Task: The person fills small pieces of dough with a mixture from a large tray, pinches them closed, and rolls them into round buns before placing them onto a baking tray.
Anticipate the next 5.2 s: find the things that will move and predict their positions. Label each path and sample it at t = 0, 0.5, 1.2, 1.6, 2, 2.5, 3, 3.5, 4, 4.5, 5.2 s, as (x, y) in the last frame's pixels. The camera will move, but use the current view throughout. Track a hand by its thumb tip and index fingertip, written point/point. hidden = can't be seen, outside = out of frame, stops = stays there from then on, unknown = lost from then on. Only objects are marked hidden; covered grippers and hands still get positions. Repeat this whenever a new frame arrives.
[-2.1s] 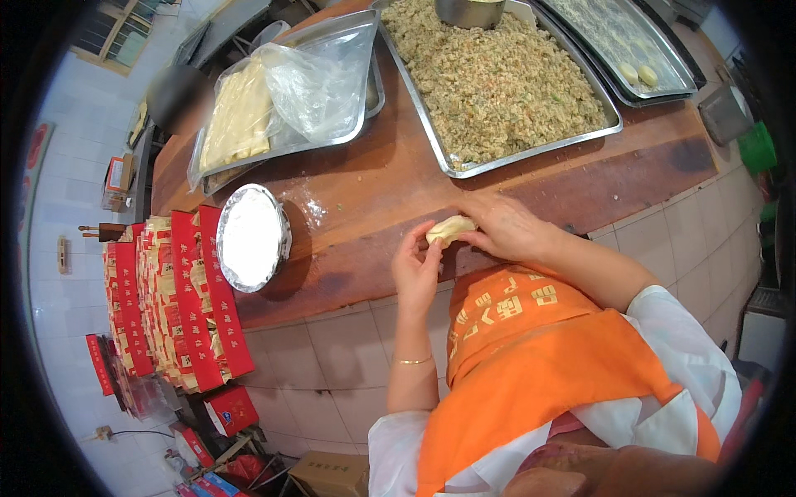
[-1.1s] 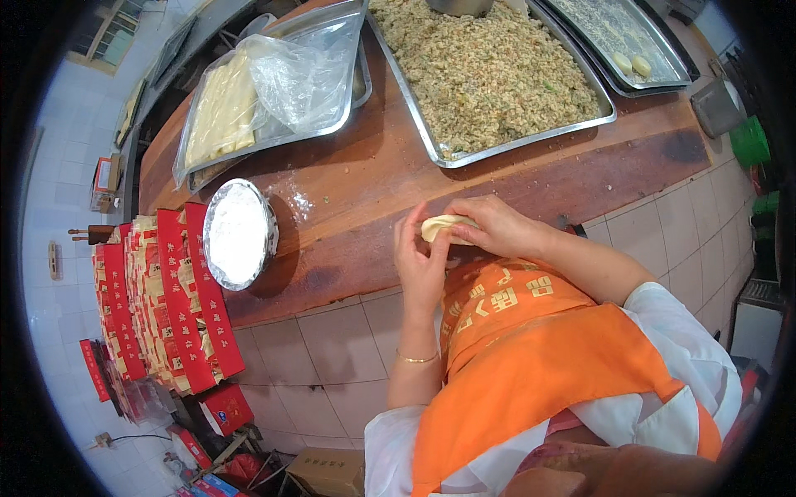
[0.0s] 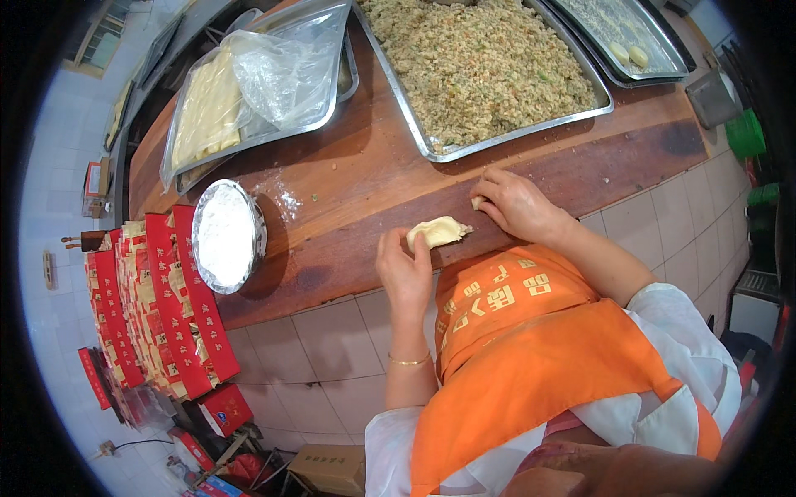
dough piece for a round bun: (439, 231) (435, 236) (449, 236) (434, 232) (431, 223) (459, 218) (465, 217) (456, 217) (457, 210) (429, 176) (536, 150)
small dough lump: hidden hidden (428, 237) (375, 227) (349, 234) (371, 224) stops
left hand: (419, 235)/(410, 232) (423, 232)/(415, 229) (440, 220)/(433, 215) (388, 212)/(377, 223) (329, 226)/(337, 232) (417, 181)/(388, 164) (443, 170)/(401, 151) (427, 174)/(385, 157) (435, 203)/(423, 175) (419, 189)/(414, 189) (526, 161)/(522, 152)
right hand: (482, 207)/(477, 198) (444, 232)/(438, 219) (443, 245)/(435, 235) (437, 237)/(439, 226) (433, 229)/(434, 206) (480, 183)/(477, 172) (515, 157)/(510, 144) (533, 168)/(528, 158) (540, 177)/(535, 170) (559, 174)/(553, 170) (634, 168)/(627, 166)

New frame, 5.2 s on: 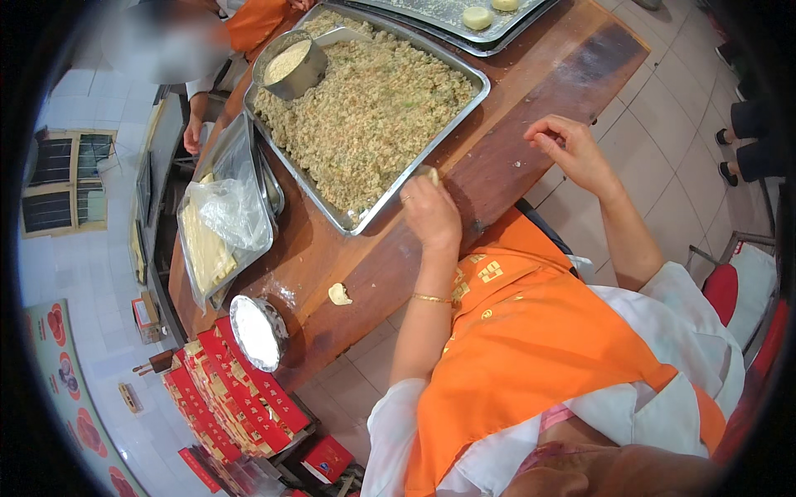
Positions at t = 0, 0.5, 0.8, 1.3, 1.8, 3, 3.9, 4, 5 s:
dough piece for a round bun: (432, 178) (458, 193) (462, 182) (488, 190) (414, 199) (390, 190) (375, 163) (375, 162) (361, 141)
left hand: (438, 185)/(428, 181) (460, 211)/(460, 200) (471, 195)/(465, 186) (491, 212)/(496, 199) (401, 197)/(406, 176) (372, 186)/(386, 164) (361, 158)/(367, 143) (362, 156)/(368, 142) (352, 134)/(363, 123)
right hand: (537, 137)/(531, 138) (541, 141)/(535, 142) (539, 145)/(534, 145) (543, 148)/(537, 148) (432, 90)/(431, 66) (381, 78)/(400, 74) (379, 59)/(365, 74) (385, 52)/(364, 68) (376, 140)/(353, 125)

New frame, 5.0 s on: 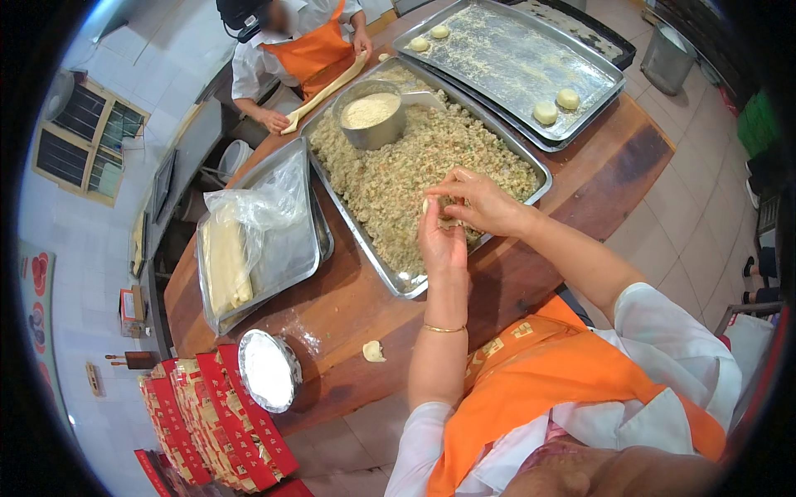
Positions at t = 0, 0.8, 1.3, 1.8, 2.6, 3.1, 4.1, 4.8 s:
dough piece for a round bun: (435, 210) (437, 214) (446, 227) (447, 225) (449, 227) (458, 219) (466, 242) (468, 244)
tiny dough scrap: hidden hidden hidden hidden hidden hidden (477, 229) (497, 214)
left hand: (422, 200)/(432, 191) (413, 197)/(438, 182) (407, 205)/(431, 203) (420, 207)/(436, 198) (411, 219)/(437, 192) (429, 228)/(453, 206) (437, 241)/(458, 211) (451, 249)/(471, 223)
right hand: (450, 213)/(432, 193) (448, 221)/(438, 213) (442, 223)/(431, 208) (446, 226)/(424, 198) (442, 259)/(419, 216) (442, 228)/(425, 209) (452, 238)/(424, 236) (471, 218)/(435, 237)

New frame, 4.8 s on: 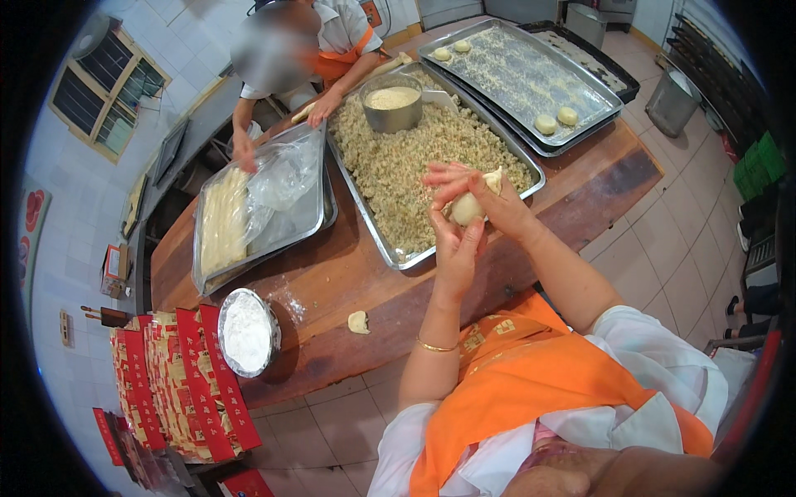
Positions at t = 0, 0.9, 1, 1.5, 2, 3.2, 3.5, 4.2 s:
dough piece for a round bun: (466, 207) (461, 229) (468, 228) (460, 233) (450, 228) (450, 239) (453, 245) (451, 269)
tiny dough scrap: (494, 180) (489, 202) (490, 198) (469, 207) (465, 202) (463, 225) hidden hidden
left hand: (451, 209)/(469, 196) (438, 223)/(458, 212) (442, 225)/(448, 208) (432, 224)/(458, 219) (404, 219)/(431, 203) (394, 232)/(429, 218) (404, 228)/(439, 223) (459, 270)/(448, 240)
right hand: (472, 177)/(437, 200) (463, 188)/(427, 228) (459, 193)/(429, 236) (433, 206)/(434, 211) (453, 217)/(452, 204) (458, 237)/(460, 229) (456, 246)/(460, 237) (462, 268)/(457, 258)

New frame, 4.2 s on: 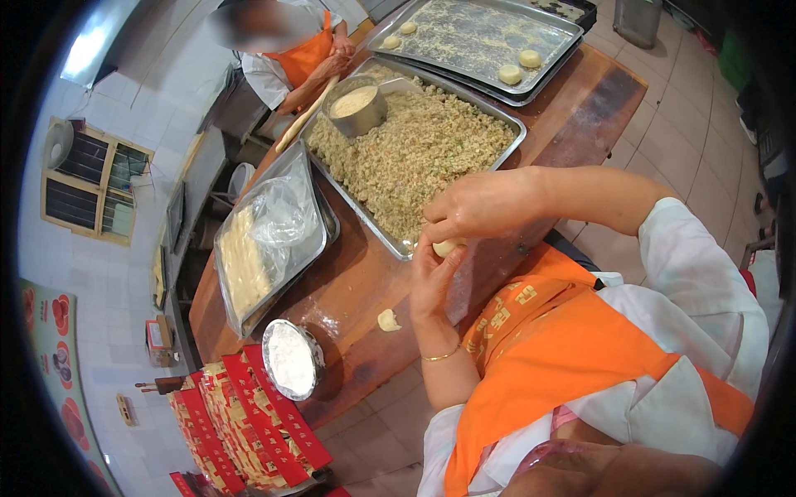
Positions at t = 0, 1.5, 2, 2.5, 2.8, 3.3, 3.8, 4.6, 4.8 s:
dough piece for a round bun: (445, 246) (443, 297) (436, 298) (436, 298) (437, 299) (462, 233) (549, 43) stops
left hand: (463, 244)/(445, 218) (417, 271)/(391, 267) (394, 276)/(387, 268) (394, 277)/(400, 269) (448, 298)/(414, 282) (423, 238)/(451, 214) (449, 208)/(460, 203) (431, 256)/(438, 254) (399, 296)/(401, 287)
right hand: (461, 242)/(453, 233) (492, 236)/(483, 231) (492, 239)/(484, 236) (495, 241)/(486, 239) (485, 247)/(476, 245) (470, 248)/(445, 222) (550, 53)/(543, 35) (516, 78)/(511, 73) (485, 214)/(475, 210)

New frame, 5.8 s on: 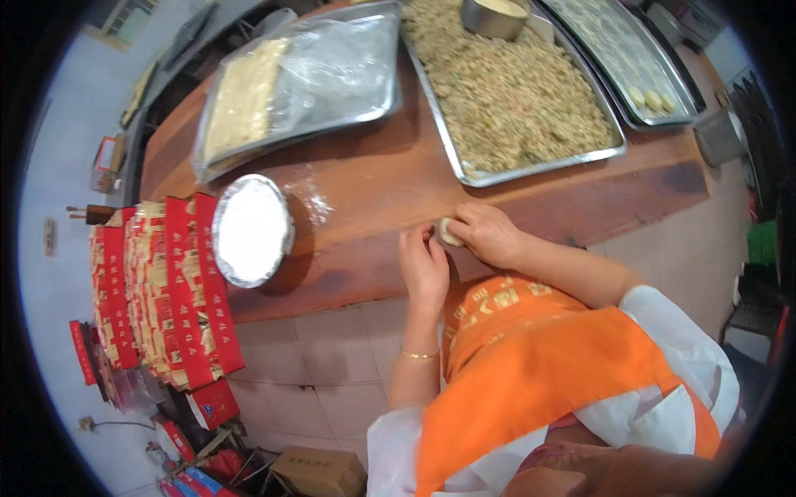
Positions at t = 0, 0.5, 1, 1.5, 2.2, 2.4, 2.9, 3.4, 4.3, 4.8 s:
clear plastic sheet: (305, 81) (290, 81) (298, 75) (285, 78) (222, 75) (269, 68) stops
long dough strip: (266, 89) (266, 89) (266, 89) (266, 89) (266, 89) (266, 89) (266, 86) (302, 85) outside (490, 200)
left hand: (433, 238)/(429, 229) (349, 96)/(319, 75) (248, 64)/(248, 67) (270, 112)/(254, 84) (199, 106)/(188, 104) (249, 124)/(234, 119) (254, 131)/(248, 129) (303, 91)/(294, 110) unknown
right hand: (461, 237)/(455, 228) (477, 187)/(463, 172) (566, 189)/(560, 182) (549, 192)/(541, 183) (551, 188)/(544, 180) (554, 189)/(547, 181) (556, 199)/(550, 192) (557, 203)/(551, 198) (470, 135)/(481, 61) (587, 205)/(578, 187)

